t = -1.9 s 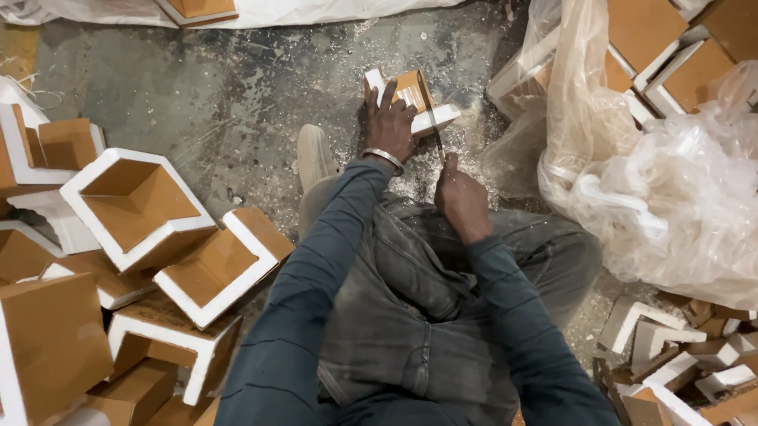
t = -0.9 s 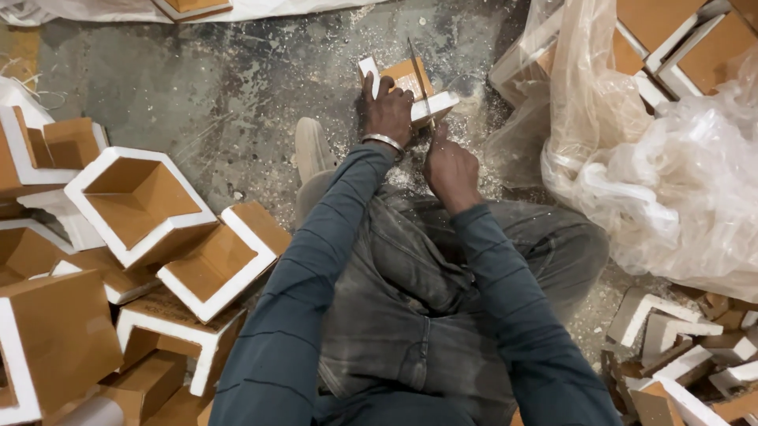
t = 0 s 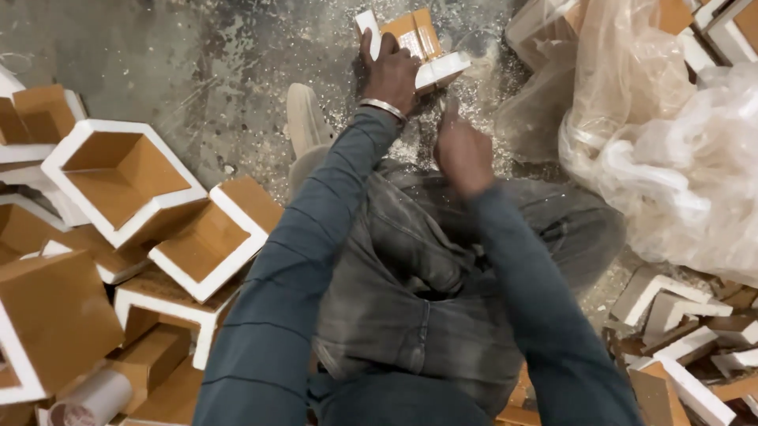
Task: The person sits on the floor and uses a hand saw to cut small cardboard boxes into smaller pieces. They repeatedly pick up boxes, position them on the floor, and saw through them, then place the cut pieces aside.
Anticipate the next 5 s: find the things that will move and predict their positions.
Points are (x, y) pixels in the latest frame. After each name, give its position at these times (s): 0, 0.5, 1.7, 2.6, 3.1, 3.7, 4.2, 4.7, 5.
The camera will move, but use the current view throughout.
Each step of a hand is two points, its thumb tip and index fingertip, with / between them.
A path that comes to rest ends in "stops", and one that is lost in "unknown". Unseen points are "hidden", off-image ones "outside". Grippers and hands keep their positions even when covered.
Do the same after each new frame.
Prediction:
hand saw with pale handle: (441, 95) (439, 112) (420, 129) (423, 148) (428, 151) (431, 169) (427, 164) (431, 165) (432, 135)
cardboard and foam corner piece: (411, 50) (412, 53) (412, 118) (411, 113) (417, 108) (411, 92) (405, 89) (407, 88) (412, 90)
left hand: (409, 83)/(413, 81) (410, 83)/(419, 74) (426, 106)/(411, 79) (440, 68)/(399, 84) (444, 58)/(402, 80) (431, 45)/(387, 70) (420, 37)/(383, 65) (422, 29)/(382, 56) (433, 40)/(389, 63)
right hand: (447, 136)/(451, 133) (445, 141)/(449, 143) (425, 146)/(430, 141) (430, 171)/(437, 153) (436, 171)/(441, 164) (444, 208)/(451, 191) (438, 199)/(444, 182) (444, 191)/(447, 186) (421, 160)/(428, 154)

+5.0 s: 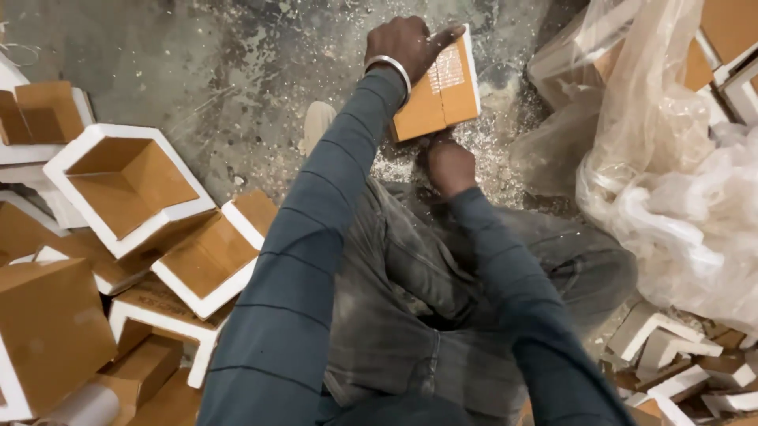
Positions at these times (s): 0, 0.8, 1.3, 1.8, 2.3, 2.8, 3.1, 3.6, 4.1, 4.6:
hand saw with pale handle: (449, 133) (472, 171) (448, 169) (439, 171) (433, 155) (425, 219) (421, 217) (419, 206) (416, 205) (416, 199)
cardboard and foam corner piece: (436, 85) (433, 105) (424, 102) (422, 92) (412, 82) (361, 67) (351, 81) outside stops
L-shaped cardboard and foam offcut: hidden hidden hidden hidden (456, 133) (456, 133) (456, 133) (456, 133) (456, 133) (443, 101)
left hand: (464, 36)/(416, 57) (411, 141)/(448, 104) (397, 108)/(445, 73) (404, 113)/(440, 60) (409, 115)/(421, 51) (387, 102)/(352, 38) (331, 67)/(310, 68) outside (370, 133)/(350, 119) (371, 129)/(347, 116)
right hand: (437, 157)/(444, 152) (442, 152)/(452, 163) (453, 182)/(459, 179) (442, 191)/(449, 176) (433, 178)/(435, 173) (423, 228)/(422, 221) (416, 222)/(415, 225) (411, 209)/(411, 213) (420, 189)/(426, 176) (418, 155)/(432, 128)

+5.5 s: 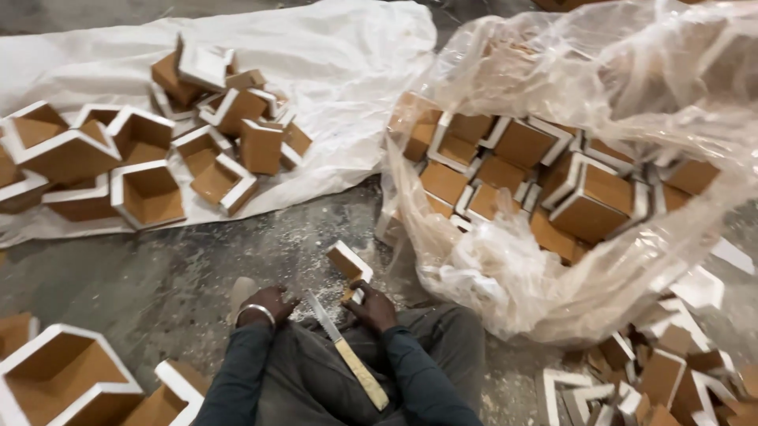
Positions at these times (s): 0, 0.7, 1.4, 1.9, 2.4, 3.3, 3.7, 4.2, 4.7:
L-shaped cardboard and foam offcut: (352, 269) (348, 260) (357, 256) (359, 260) (367, 255) (686, 386) outside hidden hidden
clear plastic bag of corner pieces: (557, 172) (557, 172) (557, 172) (557, 172) (557, 172) (557, 172) (557, 172) (575, 228) (555, 218)
left hand: (298, 300)/(282, 289) (294, 295)/(279, 286) (296, 294)/(281, 284) (296, 293)/(281, 285) (295, 292)/(281, 282) (291, 285)/(290, 267) (301, 290)/(292, 269) (301, 305)/(287, 296) (305, 306)/(288, 298)
right hand: (343, 302)/(352, 286) (341, 297)/(348, 279) (344, 290)/(353, 278) (346, 288)/(356, 275) (349, 284)/(359, 272) (661, 407)/(667, 395) outside (436, 258)/(458, 232) (474, 272)/(473, 250)

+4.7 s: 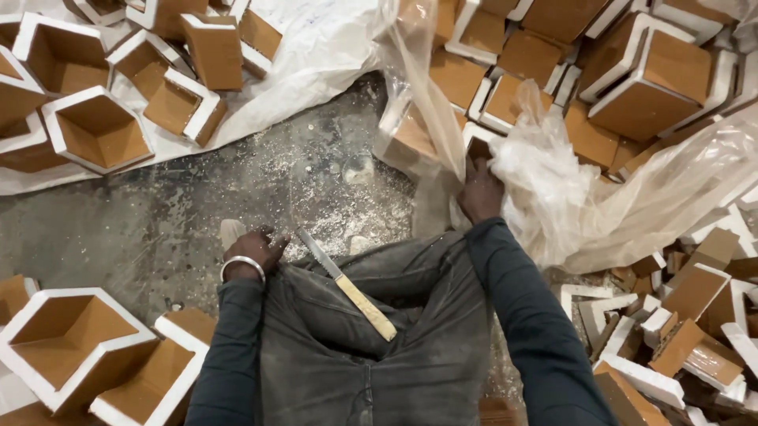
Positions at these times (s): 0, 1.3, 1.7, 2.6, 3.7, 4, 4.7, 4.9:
clear plastic bag of corner pieces: (563, 112) (650, 143) (638, 131) (603, 127) stops
right hand: (467, 184)/(466, 159) (495, 142)/(536, 109) (490, 135)/(483, 118) (451, 107)/(463, 100) (505, 162)/(516, 132) (504, 180)/(493, 161) (478, 169)/(473, 143) (475, 172)/(472, 150)

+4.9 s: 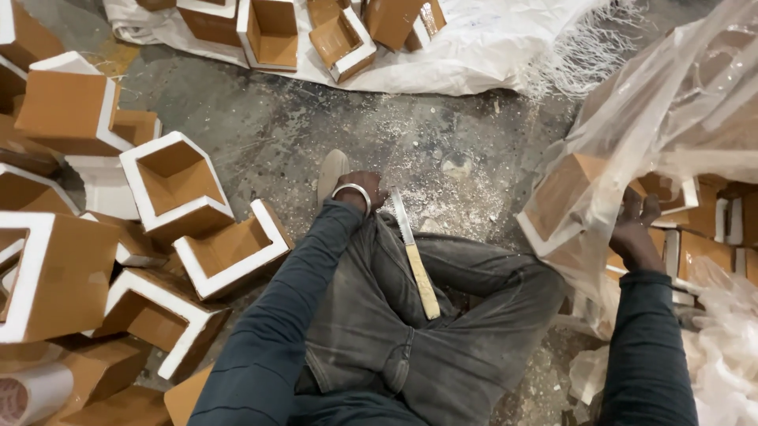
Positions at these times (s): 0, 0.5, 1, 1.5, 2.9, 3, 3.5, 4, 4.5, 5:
cardboard and foam corner piece: hidden (684, 217) outside (581, 176) (566, 172) stops
cardboard corner piece with thick foam edge: hidden (639, 251) (721, 315) (525, 228) (509, 213) stops
cardboard and foam corner piece: hidden hidden hidden hidden (708, 216) (704, 221) (726, 200) (698, 177) (662, 201) (608, 199)
left hand: (388, 194)/(374, 186) (390, 191)/(380, 173) (394, 188)/(382, 171) (395, 187)/(384, 172) (388, 186)/(374, 168) (386, 187)/(371, 169) (385, 189)/(370, 173) (389, 190)/(372, 177) stops
right hand: (583, 226)/(592, 204) (628, 248)/(674, 225) outside (591, 235)/(639, 200) outside outside outside (729, 170)/(747, 158) (718, 171)/(698, 167) (666, 189)/(665, 188)

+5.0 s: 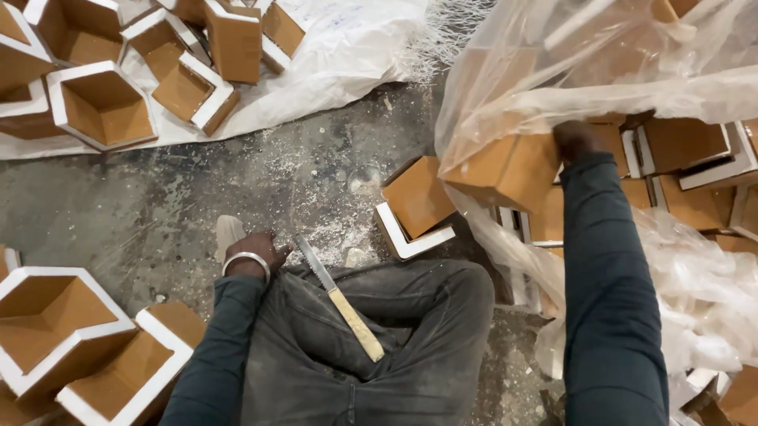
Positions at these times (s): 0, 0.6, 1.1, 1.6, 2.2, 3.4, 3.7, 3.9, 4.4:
hand saw with pale handle: (339, 297) (339, 297) (339, 297) (339, 297) (339, 297) (380, 177) (423, 182) (416, 164) (366, 202)
cardboard corner piece with thick foam edge: (406, 238) (406, 238) (406, 238) (406, 238) (406, 238) (406, 238) (399, 214) (382, 217) (304, 214)
cardboard and foam corner piece: (507, 168) (521, 181) (653, 340) (363, 210) (371, 160) (359, 167) stops
cardboard and foam corner piece: hidden (529, 123) (680, 251) (365, 117) (414, 109) (410, 118) stops
left hand: (291, 246)/(272, 242) (293, 243)/(275, 235) (297, 237)/(281, 222) (299, 233)/(285, 224) (302, 233)/(287, 229) (291, 224)/(275, 211) (294, 225)/(279, 213) (304, 235)/(286, 208) (286, 232)/(276, 203)
right hand: (556, 137)/(555, 136) (581, 151)/(584, 149) (725, 290)/(713, 295) (423, 130)/(429, 147) (410, 127)/(425, 126) (408, 216)/(423, 200) (430, 210)/(435, 207) (428, 223)/(427, 217) (386, 208)/(380, 212)

